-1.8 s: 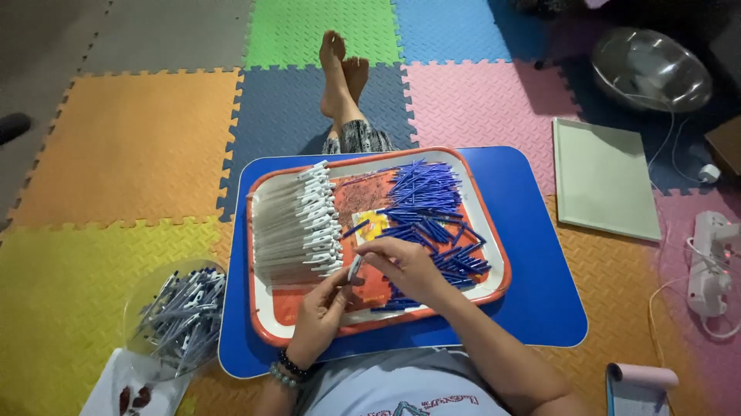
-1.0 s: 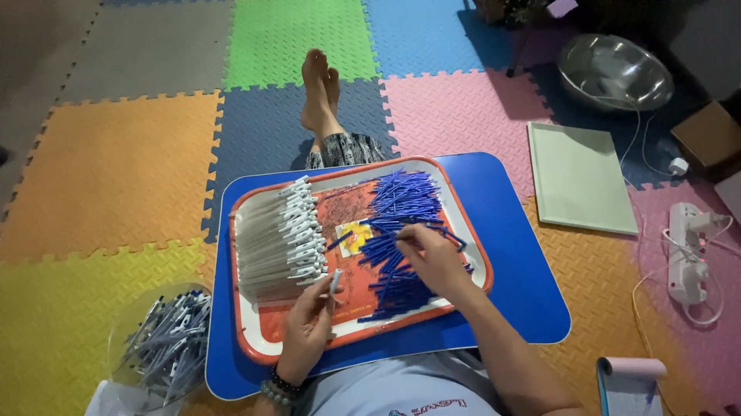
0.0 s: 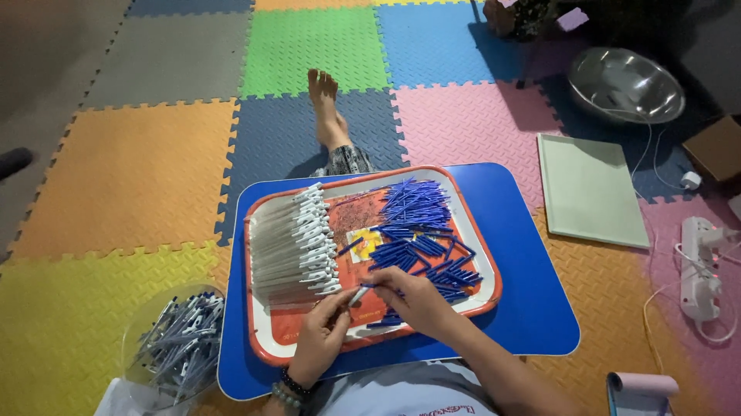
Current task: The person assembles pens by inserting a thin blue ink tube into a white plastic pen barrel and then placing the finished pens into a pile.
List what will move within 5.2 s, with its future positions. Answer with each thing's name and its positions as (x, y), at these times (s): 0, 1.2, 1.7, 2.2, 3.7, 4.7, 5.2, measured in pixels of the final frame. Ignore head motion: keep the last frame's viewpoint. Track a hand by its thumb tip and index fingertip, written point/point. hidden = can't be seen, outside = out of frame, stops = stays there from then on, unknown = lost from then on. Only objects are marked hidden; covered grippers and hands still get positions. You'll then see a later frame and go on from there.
right hand: (379, 291)/(366, 277) (385, 286)/(372, 274) (387, 287)/(375, 276) (382, 285)/(375, 277) (381, 271)/(378, 278) (383, 269)/(381, 275) (386, 269)/(381, 271)

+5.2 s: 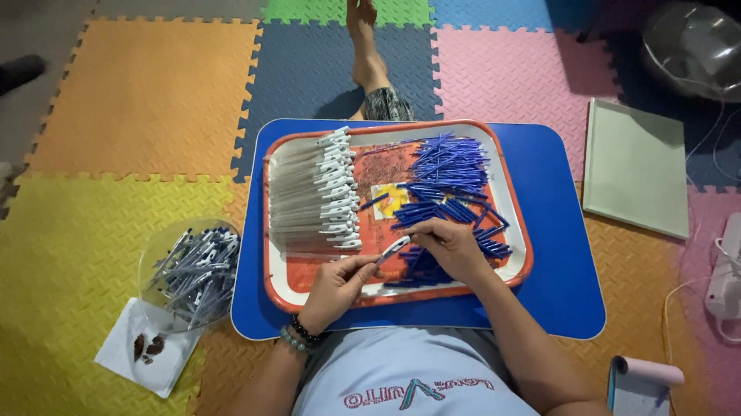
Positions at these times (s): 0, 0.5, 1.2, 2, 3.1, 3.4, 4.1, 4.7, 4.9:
clear pen barrel with white clip: (386, 255) (386, 254) (194, 251) hidden hidden hidden hidden hidden hidden
clear pen barrel with white clip: hidden hidden (329, 256) (371, 253) (363, 245) (363, 246) (370, 253) (364, 248) (360, 245)
thin blue ink refill: hidden hidden hidden hidden hidden hidden (409, 235) (384, 226) hidden
left hand: (372, 266)/(379, 257) (374, 265)/(378, 256) (196, 258)/(183, 244) (364, 255)/(375, 252) (356, 256)/(364, 244) (358, 256)/(365, 244) (367, 260)/(373, 247) (358, 259)/(365, 245) (356, 254)/(361, 240)
right hand: (414, 232)/(408, 233) (412, 230)/(410, 241) (374, 251)/(380, 255) (400, 240)/(400, 228) (447, 167)/(444, 162) (460, 179)/(458, 179) (431, 228)/(422, 230) (417, 231)/(410, 217) (418, 255)/(416, 255)

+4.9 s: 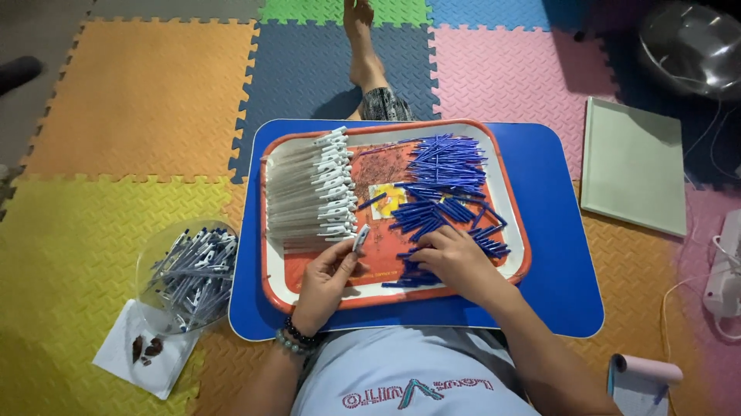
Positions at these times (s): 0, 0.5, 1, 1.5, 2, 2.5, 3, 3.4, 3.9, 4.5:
clear pen barrel with white clip: (358, 245) (371, 256) (374, 258) (373, 257) (375, 260) (375, 262) (376, 262) (376, 263) hidden hidden
clear pen barrel with white clip: hidden hidden hidden hidden hidden hidden hidden hidden (320, 254) (317, 278)
dark blue pen tube: (409, 254) (406, 237) (403, 243) (404, 239) (397, 247) hidden hidden hidden hidden hidden
left hand: (354, 254)/(359, 240) (366, 263)/(371, 250) (369, 265)/(376, 251) (367, 264)/(374, 254) (370, 264)/(375, 258) (370, 267)/(376, 259) (373, 269)/(376, 258) (373, 269)/(377, 257) (314, 253)/(320, 232) (313, 279)/(316, 271)
right hand: (416, 254)/(414, 255) (411, 240)/(408, 236) (410, 239)/(408, 237) (415, 229)/(410, 228) (400, 242)/(397, 241) (398, 242)/(395, 243) (395, 239)/(402, 252) (393, 236)/(408, 257) (389, 235)/(391, 231) (386, 237)/(391, 246)

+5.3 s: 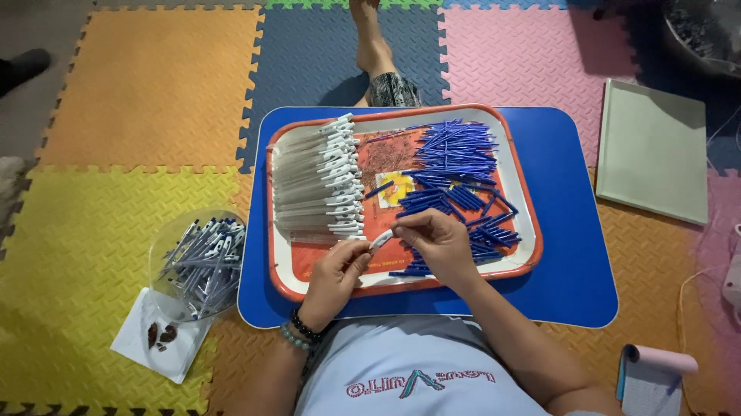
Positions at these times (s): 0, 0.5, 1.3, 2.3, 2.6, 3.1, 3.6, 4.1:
left hand: (367, 254)/(373, 245) (361, 252)/(367, 244) (363, 250)/(367, 241) (369, 259)/(374, 246) (370, 259)/(375, 247) (361, 261)/(361, 256) (360, 256)/(361, 248) (340, 278)/(341, 268)
right hand: (398, 229)/(398, 222) (461, 180)/(462, 173) (449, 203)/(444, 202) (447, 204)/(440, 193) (436, 213)/(434, 196) (354, 259)/(347, 247) (303, 314)/(318, 314) (301, 320)/(315, 321)

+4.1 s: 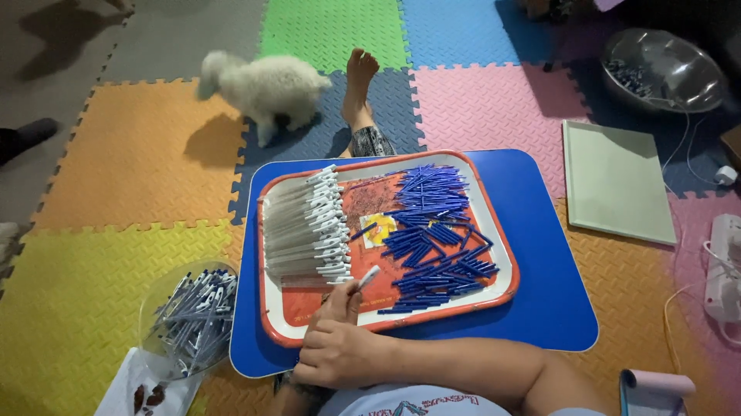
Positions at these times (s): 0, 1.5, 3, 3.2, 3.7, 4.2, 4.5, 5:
dark blue pen tube: hidden (432, 241) (386, 278) hidden hidden hidden hidden hidden
left hand: (331, 324)/(332, 314) (353, 299)/(356, 285) (358, 301)/(362, 293) (358, 302)/(363, 294) (357, 302)/(362, 295) (198, 298)/(182, 290) (318, 299)/(319, 289) (325, 295)/(322, 287)
right hand: (293, 367)/(307, 367) (437, 249)/(440, 246) (388, 277)/(388, 275) (387, 277)/(386, 274) (387, 277)/(384, 275) (387, 277)/(394, 274) (390, 277)/(391, 273) (388, 276)/(388, 269)

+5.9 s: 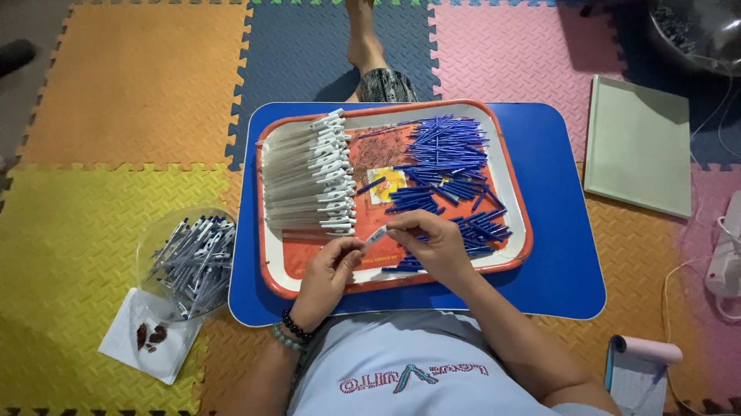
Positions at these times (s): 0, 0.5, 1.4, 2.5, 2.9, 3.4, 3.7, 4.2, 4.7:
clear pen barrel with white clip: (369, 240) (354, 232) (359, 231) (347, 230) (349, 230) (354, 233) (357, 233) (361, 235) (362, 238)
dark blue pen tube: (370, 185) (370, 185) (370, 185) (370, 185) (367, 188) (384, 197) (381, 202) (384, 214) hidden
left hand: (357, 250)/(362, 244) (347, 247)/(350, 237) (352, 244)/(353, 231) (341, 245)/(344, 233) (343, 246)/(346, 234) (348, 245)/(351, 234) (350, 246)/(353, 235) (354, 249)/(355, 239) (355, 251)/(356, 241)
right hand: (389, 230)/(388, 224) (453, 149)/(454, 143) (436, 196)/(434, 195) (376, 182)/(376, 182) (371, 182)/(375, 182) (384, 195)/(386, 168) (381, 203)/(384, 182) (390, 206)/(391, 203) (383, 218)/(378, 217)

